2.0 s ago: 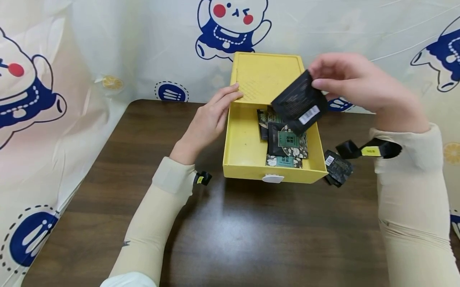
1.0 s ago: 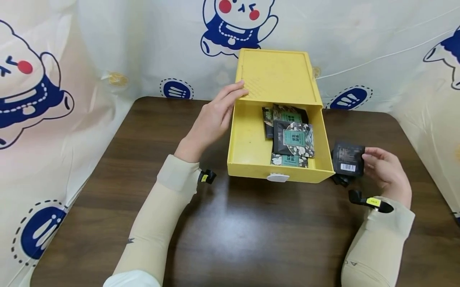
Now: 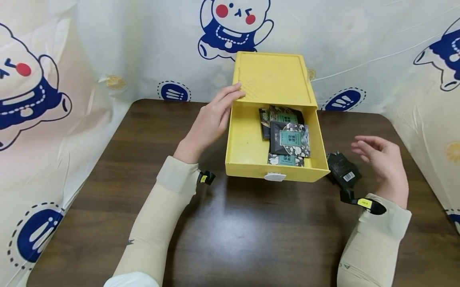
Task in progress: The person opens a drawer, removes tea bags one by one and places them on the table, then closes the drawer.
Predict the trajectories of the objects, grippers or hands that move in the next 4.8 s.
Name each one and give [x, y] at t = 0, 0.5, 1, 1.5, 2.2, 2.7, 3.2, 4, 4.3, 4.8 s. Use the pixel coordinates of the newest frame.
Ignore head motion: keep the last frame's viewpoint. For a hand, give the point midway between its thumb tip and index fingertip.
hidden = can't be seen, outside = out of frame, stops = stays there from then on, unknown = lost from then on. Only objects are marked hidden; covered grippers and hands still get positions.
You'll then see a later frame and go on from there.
black tea bag with teal label and white flowers: [290, 139] [290, 139] [290, 139] [290, 142] [288, 143] [288, 144] [288, 147] [342, 122] [355, 130] [343, 163]
right hand: [349, 140] [341, 86] [263, 110] [262, 134] [262, 143] [267, 141] [269, 126] [329, 97] [341, 107] [332, 144]

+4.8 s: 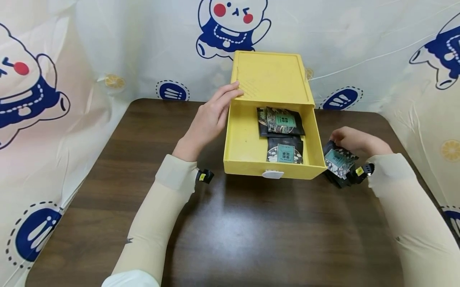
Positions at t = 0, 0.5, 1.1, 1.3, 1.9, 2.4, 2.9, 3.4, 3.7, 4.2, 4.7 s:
black patterned tea bag with teal-green label: [285, 120] [285, 120] [285, 120] [285, 120] [282, 126] [280, 133] [282, 141] [283, 141] [280, 140] [281, 133] [301, 116]
right hand: [329, 142] [328, 127] [299, 92] [272, 109] [261, 118] [258, 124] [259, 132] [260, 131] [259, 126] [259, 118] [283, 94]

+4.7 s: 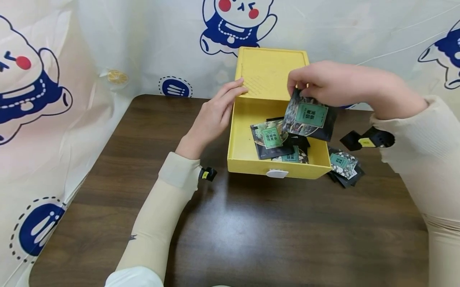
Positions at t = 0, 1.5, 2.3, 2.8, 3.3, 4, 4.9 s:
black patterned tea bag with teal-green label: [310, 116] [335, 148] [343, 167] stops
right hand: [289, 92] [322, 134] [323, 115] [295, 85] [249, 123] [251, 134] [256, 120]

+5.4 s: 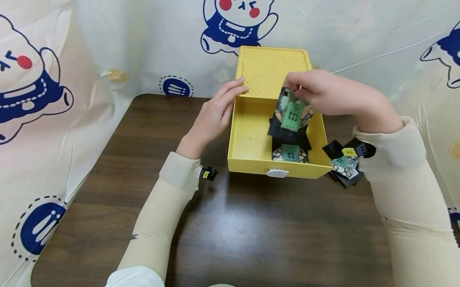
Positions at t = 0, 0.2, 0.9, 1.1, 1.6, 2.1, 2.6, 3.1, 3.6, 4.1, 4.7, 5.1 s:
black tea bag with light green label: [291, 116] [314, 107] [345, 131] [334, 143] [338, 158] hidden hidden hidden hidden hidden hidden hidden
black tea bag with teal label and white flowers: [290, 152] [290, 152] [290, 152] [290, 152] [290, 152] [290, 152] [290, 152] [290, 152] [292, 152] [292, 151] [295, 140] [318, 125]
right hand: [285, 93] [312, 86] [345, 117] [332, 132] [323, 136] [331, 94] [278, 93] [260, 135] [268, 141] [269, 135] [274, 115] [302, 96]

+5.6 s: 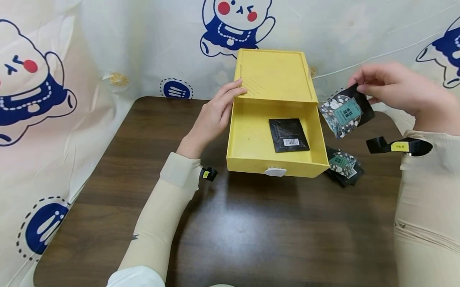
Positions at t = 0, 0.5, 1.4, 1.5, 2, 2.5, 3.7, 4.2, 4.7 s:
black tea bag with teal label and white flowers: [346, 112] [334, 139] [343, 161] stops
black tea bag with barcode: [289, 135] [289, 135] [289, 135] [289, 135] [289, 135] [286, 137] [290, 138] [296, 130] [338, 107]
right hand: [346, 87] [331, 123] [325, 111] [324, 99] [267, 92] [259, 133] [273, 123] [278, 109] [333, 84]

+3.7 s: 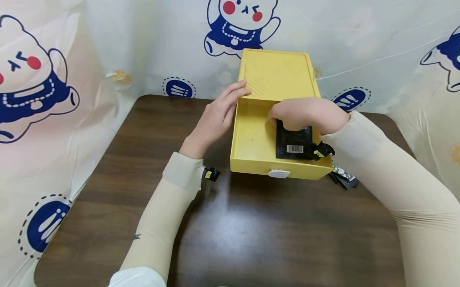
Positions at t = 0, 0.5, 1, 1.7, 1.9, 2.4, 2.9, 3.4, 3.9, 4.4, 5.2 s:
yellow drawer with white handle: [280, 145] [280, 145] [280, 145] [280, 145] [280, 145] [280, 145] [280, 145] [283, 141] [281, 125] [280, 110] [280, 109]
black tea bag with barcode: [295, 140] [301, 132] [344, 110] [337, 148] [336, 150] [339, 146] stops
right hand: [277, 124] [283, 110] [338, 86] [330, 136] [327, 139] [345, 126] [302, 171] [284, 167] [280, 143] [277, 114] [269, 131]

